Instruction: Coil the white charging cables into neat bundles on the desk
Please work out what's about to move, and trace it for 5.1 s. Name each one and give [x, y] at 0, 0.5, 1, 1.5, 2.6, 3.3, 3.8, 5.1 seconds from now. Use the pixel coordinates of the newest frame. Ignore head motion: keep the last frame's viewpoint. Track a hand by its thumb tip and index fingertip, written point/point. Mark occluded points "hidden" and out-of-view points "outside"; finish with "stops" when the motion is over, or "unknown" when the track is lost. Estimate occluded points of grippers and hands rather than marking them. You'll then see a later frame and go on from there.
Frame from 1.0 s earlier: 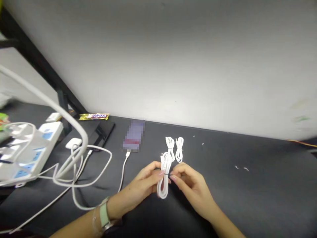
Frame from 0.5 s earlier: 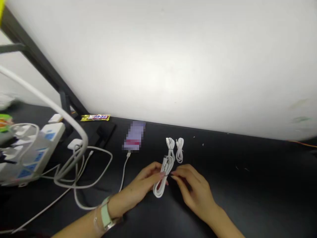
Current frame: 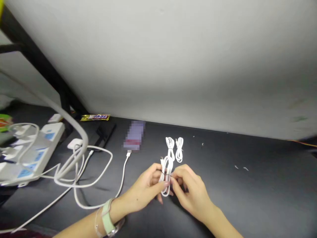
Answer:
white charging cable: [166, 177] [169, 188] [160, 174] [163, 176] [166, 176] [166, 177] [178, 179] [162, 173]
black twist tie: [167, 175] [187, 161] stops
left hand: [170, 184]/[169, 175] [174, 196]/[175, 189] [162, 176]/[168, 172] [162, 168]/[167, 183] [164, 177]/[170, 166] [161, 172]/[165, 172] [142, 159]/[145, 155] [167, 177]/[171, 179]
right hand: [173, 180]/[172, 180] [191, 162]/[189, 163] [196, 157]/[197, 161] [172, 173]/[169, 172] [169, 181]/[170, 181] [174, 173]/[176, 174] [201, 170]/[206, 175] [176, 195]/[168, 194]

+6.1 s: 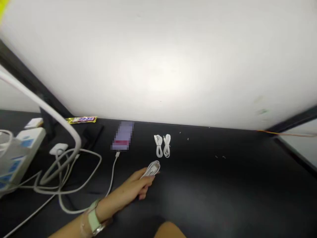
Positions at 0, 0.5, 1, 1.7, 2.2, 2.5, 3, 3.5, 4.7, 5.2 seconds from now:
white charging cable: [151, 172] [150, 173] [149, 164] [151, 165] [153, 169] [160, 183] [154, 176] [149, 169] [150, 170] [149, 177]
black twist tie: [175, 154] [175, 154] [175, 154] [174, 153] [149, 163] [150, 166] [153, 173] [150, 172] [151, 171] [151, 174]
left hand: [155, 176]/[158, 173] [157, 179]/[159, 173] [153, 170]/[157, 169] [148, 162]/[157, 175] [149, 163]/[149, 184] [157, 173]/[153, 197] [141, 168]/[153, 190] [146, 159]/[146, 182] [146, 165]/[151, 186] [151, 167]/[152, 172]

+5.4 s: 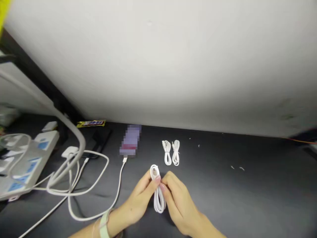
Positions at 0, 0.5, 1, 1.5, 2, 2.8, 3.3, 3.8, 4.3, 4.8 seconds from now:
white charging cable: [158, 188] [161, 185] [160, 184] [159, 200] [161, 196] [163, 188] [161, 190] [162, 184] [162, 187] [159, 184]
black twist tie: [160, 184] [163, 181] [163, 180] [163, 186] [162, 193] [165, 181] [162, 187] [163, 185] [163, 182] [163, 180]
left hand: [160, 176]/[161, 183] [164, 182]/[163, 180] [165, 182]/[163, 180] [164, 195]/[160, 192] [166, 197]/[163, 189] [157, 188]/[160, 180] [166, 195]/[163, 185] [165, 187]/[163, 182] [157, 185]/[166, 192] [164, 180]/[162, 182]
right hand: [163, 185]/[162, 195] [167, 183]/[163, 188] [166, 182]/[165, 190] [165, 196]/[165, 206] [167, 192]/[166, 201] [168, 185]/[167, 193] [166, 189]/[165, 197] [167, 184]/[168, 193] [166, 180]/[169, 193] [166, 182]/[165, 190]

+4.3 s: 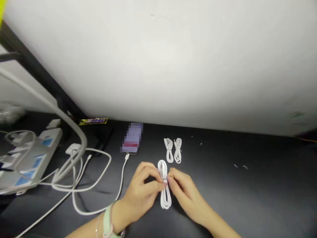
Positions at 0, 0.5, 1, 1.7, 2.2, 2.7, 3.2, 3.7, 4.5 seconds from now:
white charging cable: [164, 184] [161, 181] [158, 178] [159, 177] [159, 177] [159, 177] [159, 178] [160, 179] [161, 180]
left hand: [159, 182]/[168, 188] [166, 177]/[164, 179] [163, 174]/[163, 177] [166, 175]/[161, 177] [164, 174]/[162, 177] [163, 173]/[162, 176] [166, 176]/[162, 178] [167, 176]/[163, 178] [166, 177]/[165, 179]
right hand: [168, 177]/[171, 189] [168, 179]/[167, 187] [167, 180]/[165, 178] [168, 176]/[166, 180] [168, 175]/[165, 181] [169, 173]/[165, 182] [167, 178]/[165, 183] [169, 177]/[166, 183] [169, 174]/[168, 187]

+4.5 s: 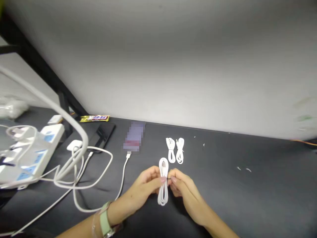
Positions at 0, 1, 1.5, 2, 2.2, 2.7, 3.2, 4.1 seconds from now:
white charging cable: [163, 181] [163, 182] [160, 167] [160, 150] [161, 149] [160, 147] stops
white charging cable: [180, 151] [180, 151] [180, 151] [181, 151] [181, 151] [166, 161] [167, 167] [175, 172]
black twist tie: [168, 178] [167, 180] [159, 165] [160, 149] stops
left hand: [168, 178]/[167, 179] [168, 178]/[167, 179] [165, 173]/[166, 166] [163, 156]/[161, 151] [162, 154]/[159, 153] [165, 164]/[166, 163] [169, 170]/[170, 172] [170, 181]/[177, 173]
right hand: [171, 174]/[170, 187] [171, 178]/[172, 192] [163, 176]/[166, 184] [179, 161]/[181, 159] [180, 163]/[180, 160] [169, 177]/[167, 178] [173, 163]/[173, 174] [177, 172]/[183, 186]

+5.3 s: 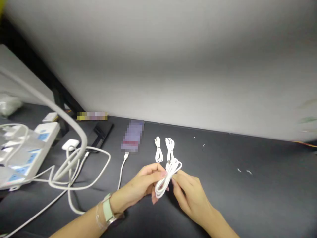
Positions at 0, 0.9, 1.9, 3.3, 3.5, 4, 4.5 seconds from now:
white charging cable: [167, 178] [169, 170] [170, 173] [170, 175] [170, 176] [165, 175] [170, 179]
left hand: [167, 171]/[166, 178] [167, 171]/[166, 172] [165, 173]/[165, 169] [166, 174]/[164, 183] [166, 176]/[165, 183] [168, 171]/[168, 171] [166, 179]/[169, 176]
right hand: [174, 182]/[169, 189] [169, 176]/[169, 177] [170, 173]/[169, 178] [170, 180]/[168, 181] [170, 180]/[167, 181] [167, 181]/[168, 182] [171, 174]/[173, 182]

